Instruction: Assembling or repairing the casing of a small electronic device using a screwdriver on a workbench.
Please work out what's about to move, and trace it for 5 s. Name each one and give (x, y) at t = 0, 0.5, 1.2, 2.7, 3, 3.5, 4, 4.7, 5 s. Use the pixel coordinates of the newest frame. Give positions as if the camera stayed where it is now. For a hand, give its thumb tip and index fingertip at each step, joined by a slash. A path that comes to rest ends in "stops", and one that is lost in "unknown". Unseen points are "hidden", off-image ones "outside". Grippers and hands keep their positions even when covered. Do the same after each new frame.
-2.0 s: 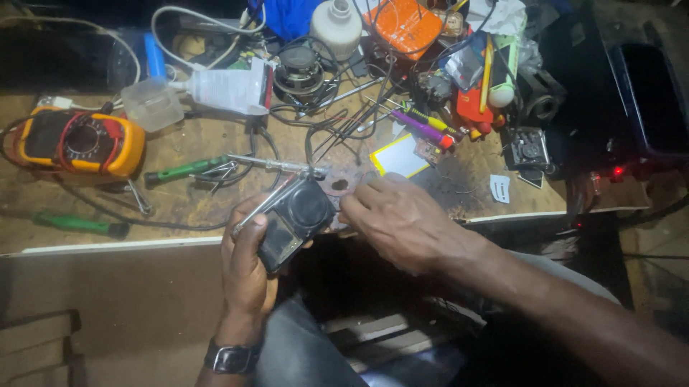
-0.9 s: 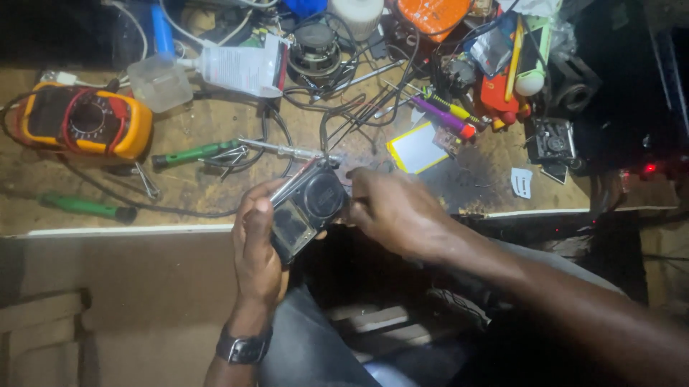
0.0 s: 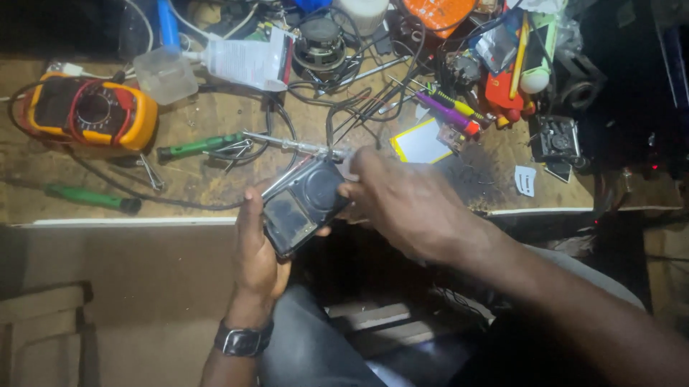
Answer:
right hand: (359, 187)/(363, 177) (358, 199)/(359, 198) (358, 182)/(379, 190) (357, 215)/(359, 203) (364, 201)/(386, 197) (360, 207)/(370, 195) (357, 196)/(359, 186) (364, 189)/(389, 198) (364, 205)/(373, 200)

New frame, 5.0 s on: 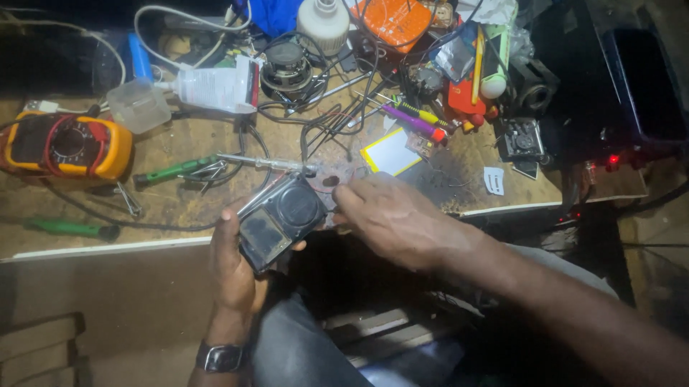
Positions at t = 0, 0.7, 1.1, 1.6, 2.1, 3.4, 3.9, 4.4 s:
right hand: (334, 214)/(345, 209) (337, 205)/(359, 208) (335, 209)/(347, 203) (331, 205)/(355, 209) (346, 204)/(362, 191) (351, 228)/(355, 211) (347, 212)/(358, 202) (338, 197)/(334, 182)

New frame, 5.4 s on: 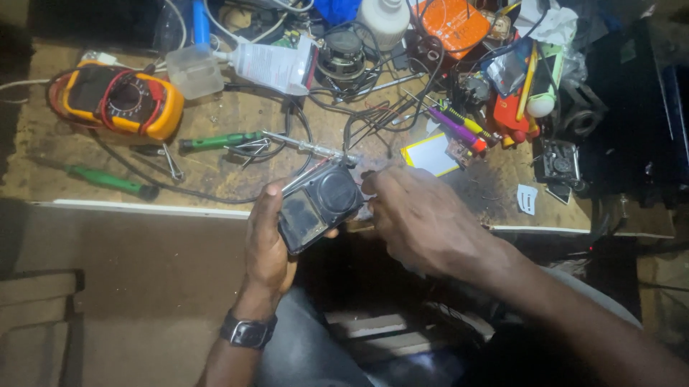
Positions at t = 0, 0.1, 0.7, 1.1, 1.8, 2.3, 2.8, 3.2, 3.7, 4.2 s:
small dark screwdriver: (371, 198) (373, 199) (378, 199) (368, 203) (377, 199) (374, 197) (371, 198) (377, 191) (378, 192) (380, 183)
right hand: (378, 209)/(372, 199) (381, 210)/(377, 201) (375, 196)/(398, 202) (376, 197)/(399, 200) (387, 204)/(394, 196) (380, 206)/(380, 196) (384, 192)/(380, 189) (383, 203)/(372, 188) (388, 199)/(369, 186) (389, 192)/(371, 169)

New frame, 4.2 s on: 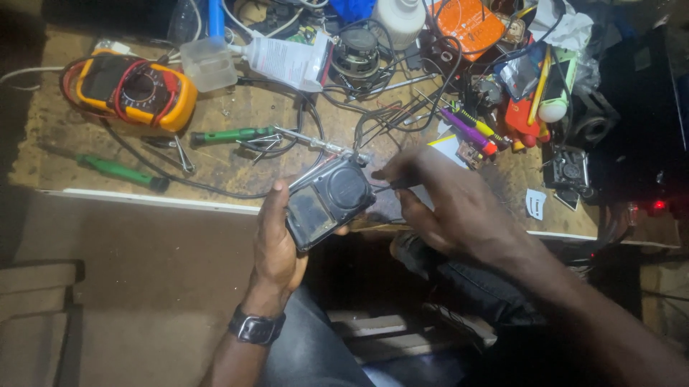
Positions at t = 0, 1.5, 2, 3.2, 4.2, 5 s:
small dark screwdriver: (396, 184) (410, 180) hidden hidden hidden hidden
left hand: (277, 180)/(324, 174) (274, 184)/(309, 172) (281, 186)/(313, 168) (291, 187)/(319, 180) (289, 182)/(314, 169) (282, 184)/(310, 172)
right hand: (405, 193)/(387, 169) (375, 181)/(391, 167) (357, 213)/(371, 205) (346, 236)/(352, 237) (347, 212)/(381, 223) (363, 207)/(375, 204)

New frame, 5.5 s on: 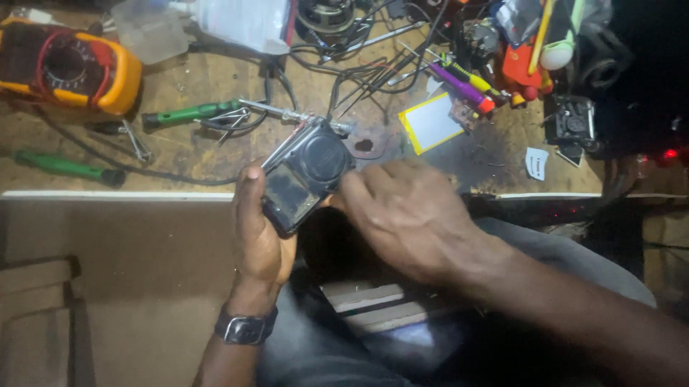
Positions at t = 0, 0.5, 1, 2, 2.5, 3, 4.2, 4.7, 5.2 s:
left hand: (252, 170)/(286, 137) (255, 171)/(291, 147) (254, 173)/(290, 148) (242, 171)/(289, 148) (246, 170)/(290, 148) (244, 168)/(289, 150) (244, 169)/(290, 148) (241, 167)/(288, 146) (237, 169)/(290, 152)
right hand: (349, 199)/(362, 202) (360, 205)/(380, 191) (345, 211)/(357, 213) (327, 218)/(367, 191) (351, 203)/(367, 202) (343, 196)/(372, 194) (346, 208)/(361, 204) (340, 203)/(350, 186) (340, 195)/(379, 193)

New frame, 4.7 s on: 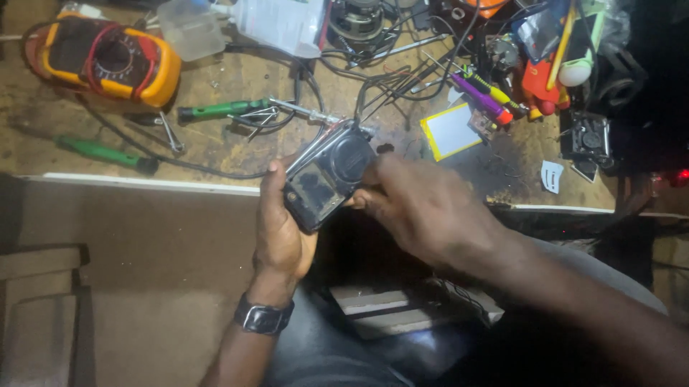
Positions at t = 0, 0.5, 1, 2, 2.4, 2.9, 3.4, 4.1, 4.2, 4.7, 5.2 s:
right hand: (362, 203)/(372, 188) (363, 195)/(400, 196) (363, 191)/(407, 193) (369, 199)/(376, 196) (366, 197)/(391, 198) (371, 193)/(379, 173) (369, 210)/(383, 200) (361, 202)/(381, 175) (363, 191)/(370, 181) (386, 206)/(366, 191) (351, 209)/(377, 185)

